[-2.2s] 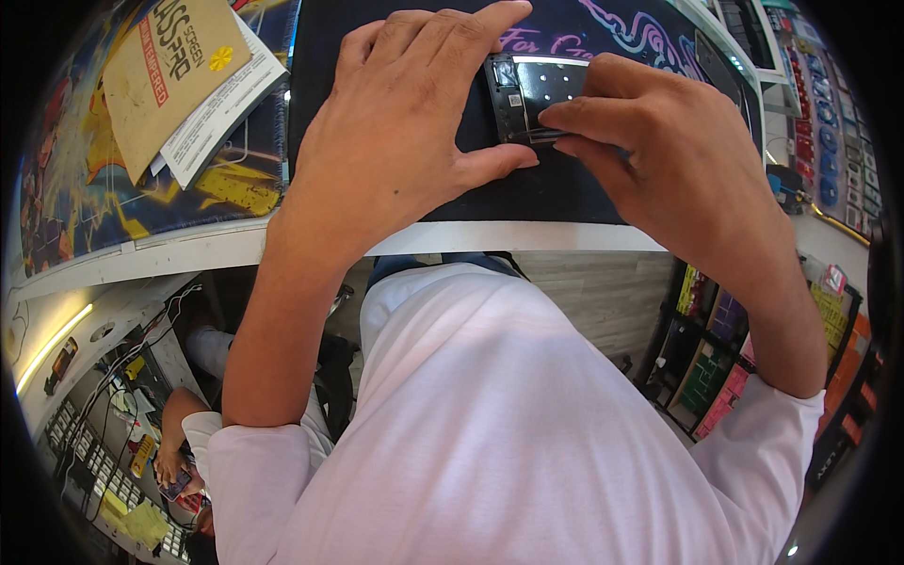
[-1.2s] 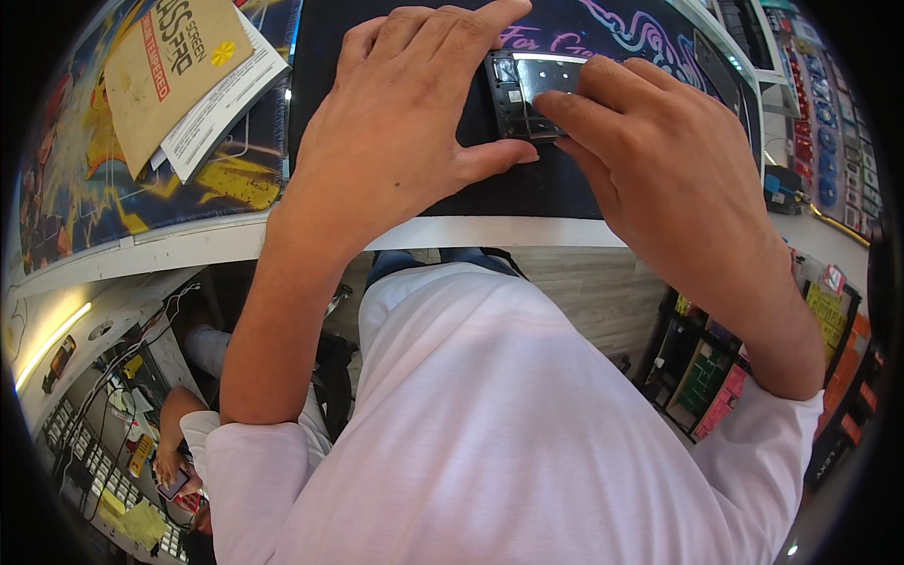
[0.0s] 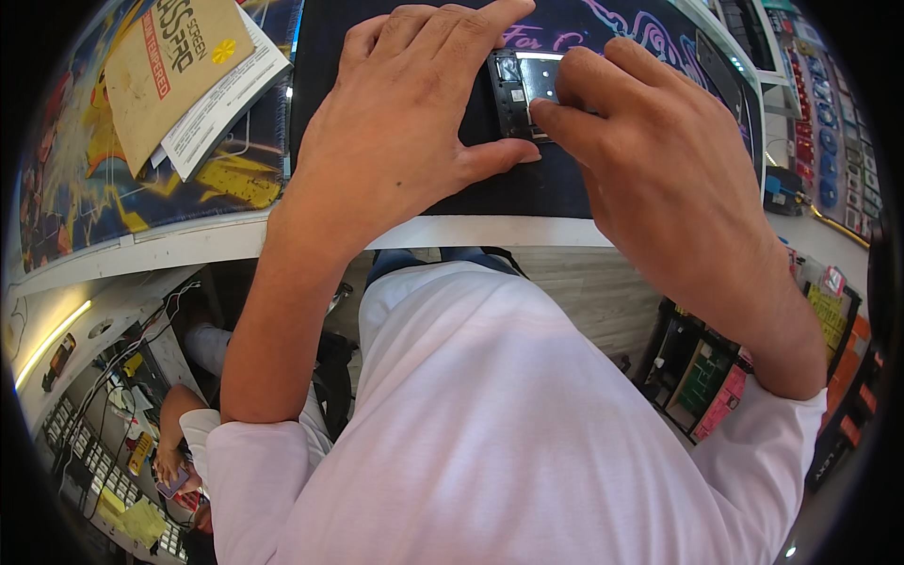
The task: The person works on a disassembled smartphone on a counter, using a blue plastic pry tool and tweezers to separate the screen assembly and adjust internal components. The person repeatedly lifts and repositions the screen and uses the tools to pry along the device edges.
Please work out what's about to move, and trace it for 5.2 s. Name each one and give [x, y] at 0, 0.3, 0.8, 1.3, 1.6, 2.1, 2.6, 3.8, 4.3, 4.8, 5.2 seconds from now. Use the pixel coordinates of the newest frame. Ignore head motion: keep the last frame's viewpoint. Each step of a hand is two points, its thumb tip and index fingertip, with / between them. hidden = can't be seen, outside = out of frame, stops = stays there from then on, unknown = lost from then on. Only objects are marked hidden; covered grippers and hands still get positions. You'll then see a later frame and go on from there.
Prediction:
metal tweezers: hidden hidden [607, 127] [616, 121] [600, 132] [590, 134] [570, 127] [553, 129] [576, 130] [585, 116] [591, 116]
left hand: [513, 141]/[510, 5] [516, 140]/[513, 3] [519, 139]/[529, 3] [510, 144]/[520, 8] [514, 145]/[525, 5] [523, 144]/[527, 1] [521, 145]/[520, 8] [521, 134]/[527, 6] [518, 138]/[520, 7] [508, 137]/[516, 11] [522, 140]/[533, 3]
right hand: [591, 142]/[551, 107] [592, 140]/[582, 136] [565, 124]/[583, 133] [563, 119]/[572, 118] [570, 139]/[571, 117] [575, 142]/[577, 123] [552, 139]/[558, 117] [565, 124]/[565, 118] [567, 136]/[564, 120] [535, 120]/[535, 101] [558, 126]/[546, 108]

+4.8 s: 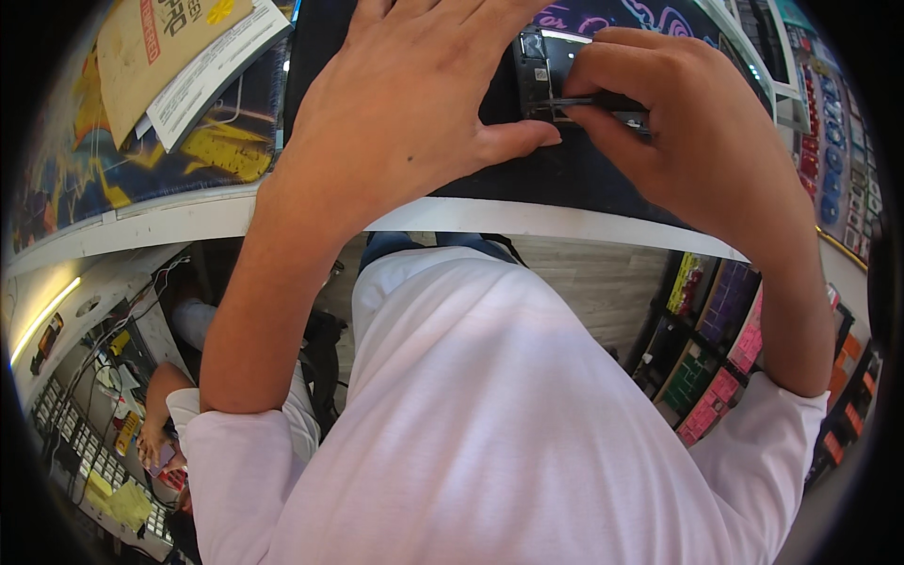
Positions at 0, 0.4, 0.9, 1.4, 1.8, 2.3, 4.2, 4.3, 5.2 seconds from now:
smartphone with back cover removed: [561, 68] [564, 62] [561, 61] [557, 61] [548, 56] [551, 59] [564, 18] [553, 13] [549, 10]
metal tweezers: [613, 103] [618, 105] [616, 101] [614, 99] [583, 110] [600, 106] [748, 185] [750, 174] [685, 124]
left hand: [523, 119]/outside [539, 122]/outside [537, 121]/outside [539, 118]/outside [547, 120]/outside [545, 115]/outside [528, 5]/[495, 17] outside/[483, 6] [551, 90]/[547, 74]
right hand: [558, 101]/[560, 82] [581, 112]/[569, 91] [597, 113]/[584, 103] [593, 107]/[575, 99] [589, 108]/[586, 104] [586, 114]/[585, 106] [740, 178]/[693, 128] [740, 172]/[693, 129] [652, 104]/[620, 83]

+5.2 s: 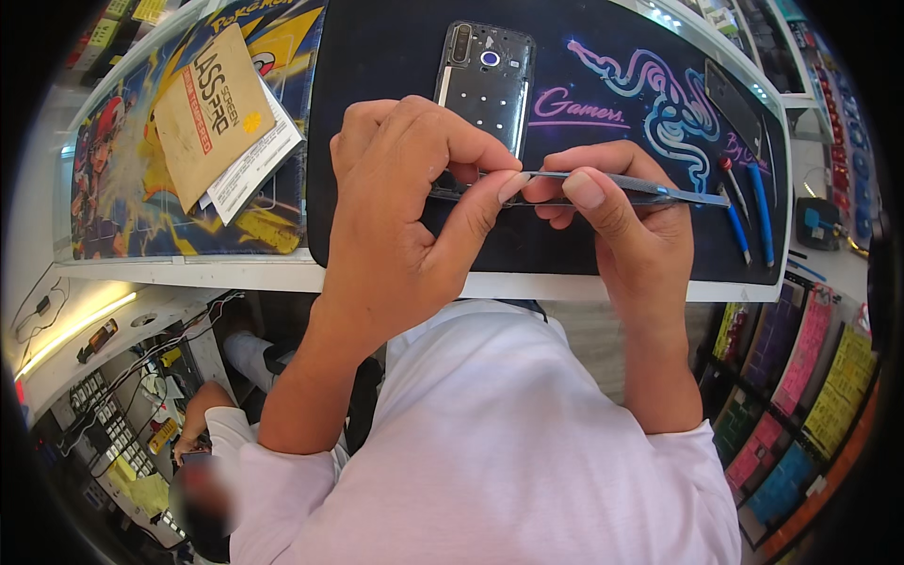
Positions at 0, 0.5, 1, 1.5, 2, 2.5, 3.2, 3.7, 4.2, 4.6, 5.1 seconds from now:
smartphone with back cover removed: [483, 107] [483, 123] [488, 131] [486, 134] [486, 135] [487, 133] hidden hidden [485, 134] [485, 133] [485, 124]
metal tweezers: [621, 185] [640, 190] [651, 191] [659, 191] [663, 187] [665, 197] [676, 235] [679, 197] [681, 239] [676, 175] [675, 156]
left hand: [495, 179]/[486, 167] [462, 159]/[468, 117] [468, 162]/[479, 116] [472, 171]/[479, 123] [472, 170]/[476, 122] [472, 168]/[472, 118] unknown
right hand: [577, 176]/[557, 158] [545, 186]/[540, 187] [539, 187]/[538, 182] [540, 193]/[538, 185] [541, 191]/[537, 184] [540, 195]/[540, 185] [543, 204]/[546, 190] [544, 189]/[551, 182] [534, 200]/[542, 190] [538, 177]/[548, 176] [577, 140]/[583, 173]

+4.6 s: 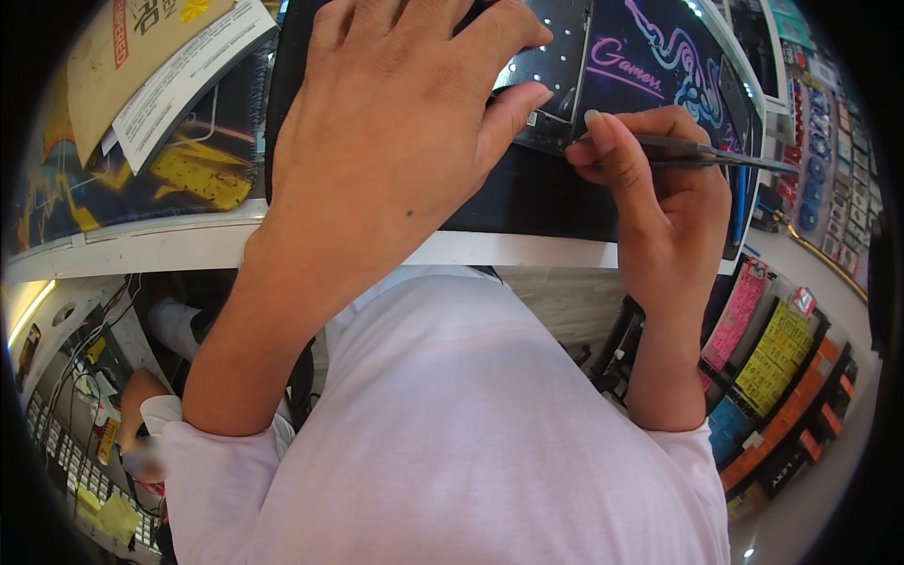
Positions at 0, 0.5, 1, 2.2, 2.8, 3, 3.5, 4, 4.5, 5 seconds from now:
smartphone with back cover removed: [551, 62] [540, 52] [533, 17] [666, 13] outside outside outside outside outside outside
metal tweezers: [686, 153] [707, 131] [645, 123] [691, 145] stops
left hand: [530, 98]/[538, 33] [510, 91]/[527, 38] [533, 88]/outside [689, 26]/outside unknown
right hand: [591, 129]/[590, 128] [644, 103]/[629, 135] [618, 137]/[655, 162] [649, 90]/[626, 9] [624, 3]/[564, 0] [606, 16]/[609, 3] [567, 80]/[580, 52] [552, 87]/[561, 66] [558, 78]/[561, 64] [560, 74]/[561, 64]

